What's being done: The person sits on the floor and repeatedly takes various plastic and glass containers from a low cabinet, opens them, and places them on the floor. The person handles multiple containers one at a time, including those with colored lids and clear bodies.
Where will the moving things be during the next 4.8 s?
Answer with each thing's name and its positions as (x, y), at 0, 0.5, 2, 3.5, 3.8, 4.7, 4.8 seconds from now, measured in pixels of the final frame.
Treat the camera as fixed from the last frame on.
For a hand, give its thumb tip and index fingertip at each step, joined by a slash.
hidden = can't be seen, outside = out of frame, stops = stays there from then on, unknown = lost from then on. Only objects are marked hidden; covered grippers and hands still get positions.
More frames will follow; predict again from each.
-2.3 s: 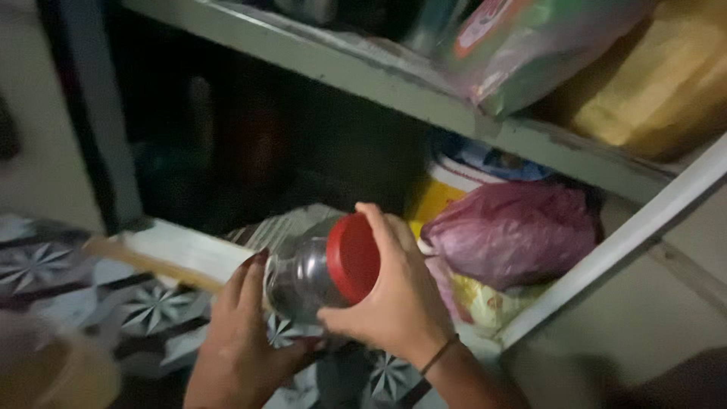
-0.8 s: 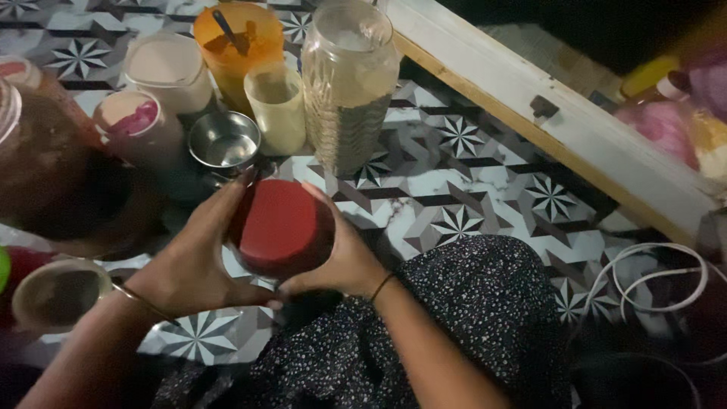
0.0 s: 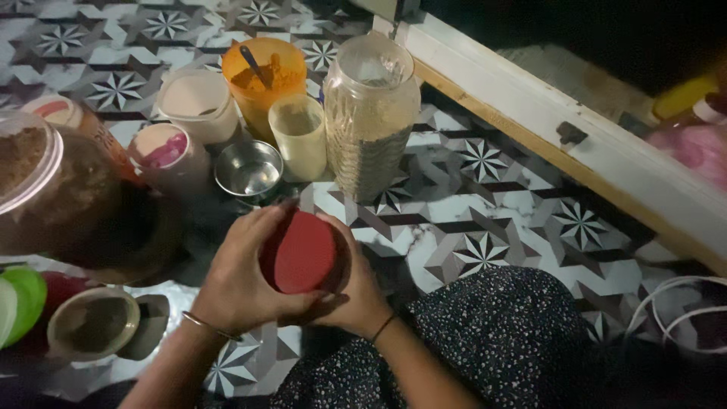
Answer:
small clear jar of dark seeds: (309, 267) (320, 268) (310, 269) (310, 281) (310, 286) (289, 285) (289, 285)
red jar lid: (300, 252) (312, 254) (302, 247) (314, 260) (324, 269) (289, 257) (285, 257)
left hand: (316, 295)/(288, 207) (333, 292)/(292, 212) (343, 319)/(264, 267) (319, 276)/(310, 241) (324, 300)/(351, 235) (289, 285)/(254, 224) (291, 291)/(251, 225)
right hand: (294, 317)/(327, 218) (302, 291)/(329, 223) (311, 267)/(332, 217) (272, 318)/(313, 233) (273, 313)/(316, 230) (324, 277)/(331, 228) (323, 268)/(329, 223)

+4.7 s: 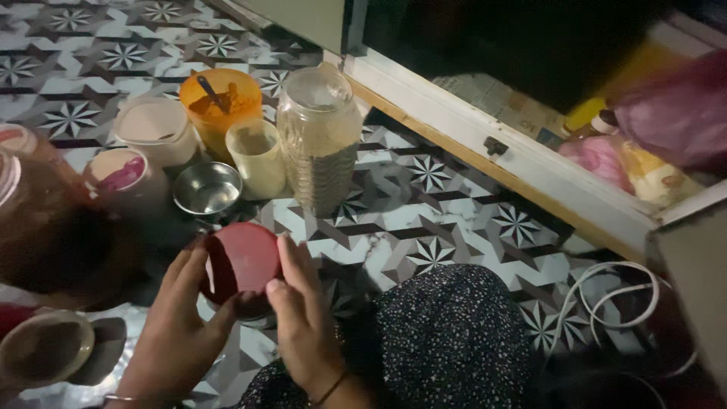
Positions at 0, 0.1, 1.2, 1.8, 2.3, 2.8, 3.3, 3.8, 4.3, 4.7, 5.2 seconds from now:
small clear jar of dark seeds: (252, 302) (252, 302) (252, 302) (252, 302) (252, 302) (252, 302) (274, 263) (380, 194) (414, 161) (415, 143) (406, 152)
red jar lid: (241, 262) (239, 263) outside outside outside outside stops
left hand: (246, 293)/(210, 237) (249, 300)/(207, 240) outside outside outside (169, 351)/(129, 276) (274, 314)/(248, 242) (361, 242)/(336, 187) (385, 198)/(379, 185) (403, 188)/(398, 169) (391, 201)/(391, 181)
right hand: (278, 281)/(286, 236) (277, 273)/(283, 233) outside outside outside (183, 345)/(231, 218) (252, 299)/(297, 222) (371, 209)/(404, 167) (401, 163)/(441, 145) (408, 157)/(447, 138) (425, 149)/(446, 125)

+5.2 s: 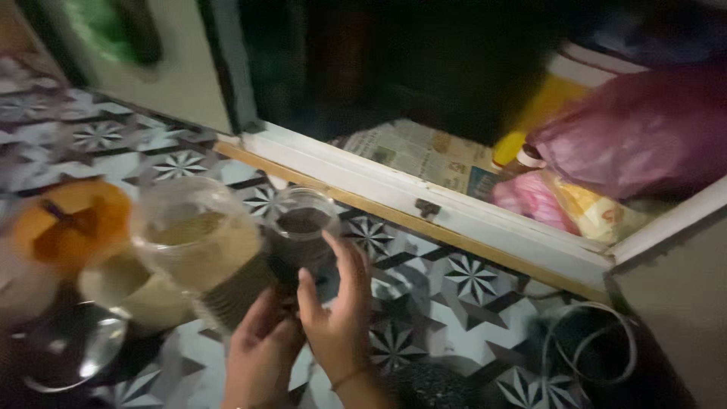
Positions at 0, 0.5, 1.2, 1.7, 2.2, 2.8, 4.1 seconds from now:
left hand: (295, 320)/(296, 287) outside outside outside outside outside outside
right hand: (306, 270)/(327, 233) outside outside outside outside outside outside

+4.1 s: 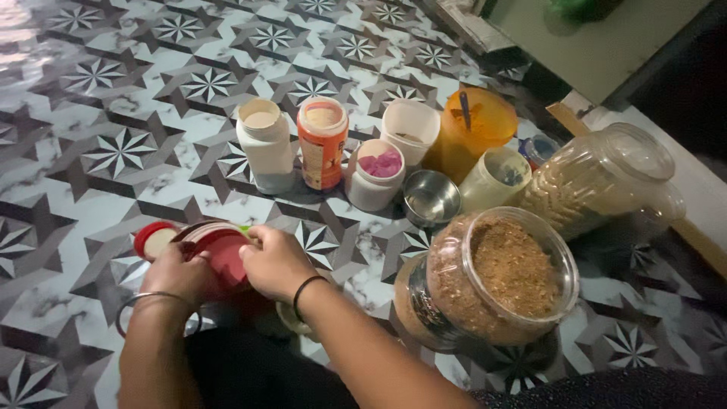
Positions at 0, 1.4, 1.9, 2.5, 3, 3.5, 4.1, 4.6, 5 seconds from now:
red jar lid: (222, 259) (256, 254) (241, 254) (272, 257) stops
large clear jar of brown powder: (486, 281) (486, 281) (486, 281) (486, 281) (486, 281) (486, 281) (498, 294) (496, 293) (472, 289)
translucent white jar lid: (210, 241) (198, 244) (195, 223) (339, 182) (546, 256) (533, 262) (561, 262) (516, 259) (509, 263)
left hand: (203, 255)/(185, 249) (224, 288)/(201, 274) (176, 253)/(167, 230) (296, 213)/(275, 137) (489, 272)/(462, 211) (485, 269)/(460, 210) (573, 310)/(531, 189) (477, 330)/(498, 174) (506, 348)/(483, 219)
right hand: (244, 248)/(249, 234) (273, 244)/(271, 229) (251, 268)/(251, 191) (331, 272)/(364, 116) (533, 332)/(532, 194) (529, 332)/(532, 213) (535, 321)/(556, 224) (530, 355)/(564, 219) (537, 347)/(542, 201)

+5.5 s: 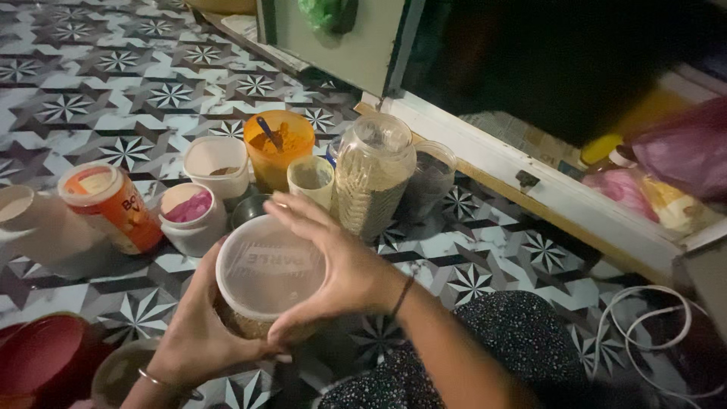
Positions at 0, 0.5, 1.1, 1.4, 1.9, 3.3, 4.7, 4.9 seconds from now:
right hand: (284, 336)/(275, 201) (233, 337)/(268, 223) (317, 314)/(219, 243) (328, 312)/(210, 250) (321, 312)/(213, 254) (291, 328)/(216, 264) (280, 345)/(259, 234) (252, 348)/(266, 234)

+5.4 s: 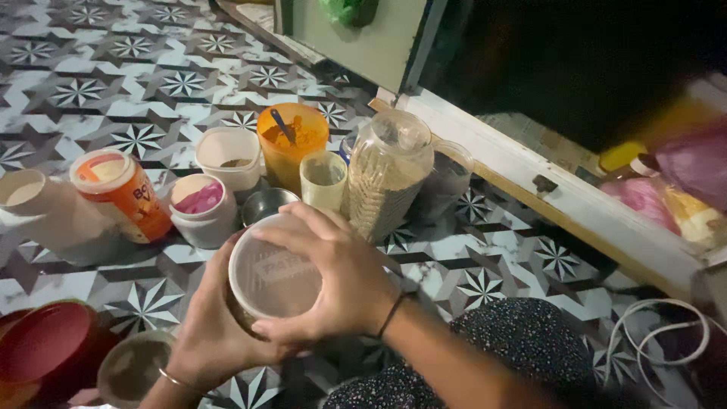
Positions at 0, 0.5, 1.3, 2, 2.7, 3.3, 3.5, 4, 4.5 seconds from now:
large clear jar of brown powder: (278, 298) (275, 297) (274, 291) (302, 286) (528, 226) (655, 121) (663, 89) (642, 83) (618, 77)
translucent white jar lid: (281, 268) (279, 266) (283, 263) (296, 272) (527, 225) (648, 129) (658, 92) (649, 70) (645, 44)
left hand: (297, 349)/(250, 234) (294, 345)/(243, 236) (295, 345)/(250, 237) (305, 274)/(283, 218) (460, 159)/(463, 176) (596, 160)/(642, 62) (618, 131)/(667, 27) (601, 107)/(620, 37) (573, 111)/(570, 69)
right hand: (269, 333)/(261, 233) (291, 332)/(257, 244) (245, 311)/(293, 225) (314, 318)/(361, 235) (555, 259)/(639, 170) (615, 176)/outside (614, 143)/outside (627, 114)/(708, 53) (618, 79)/(650, 82)

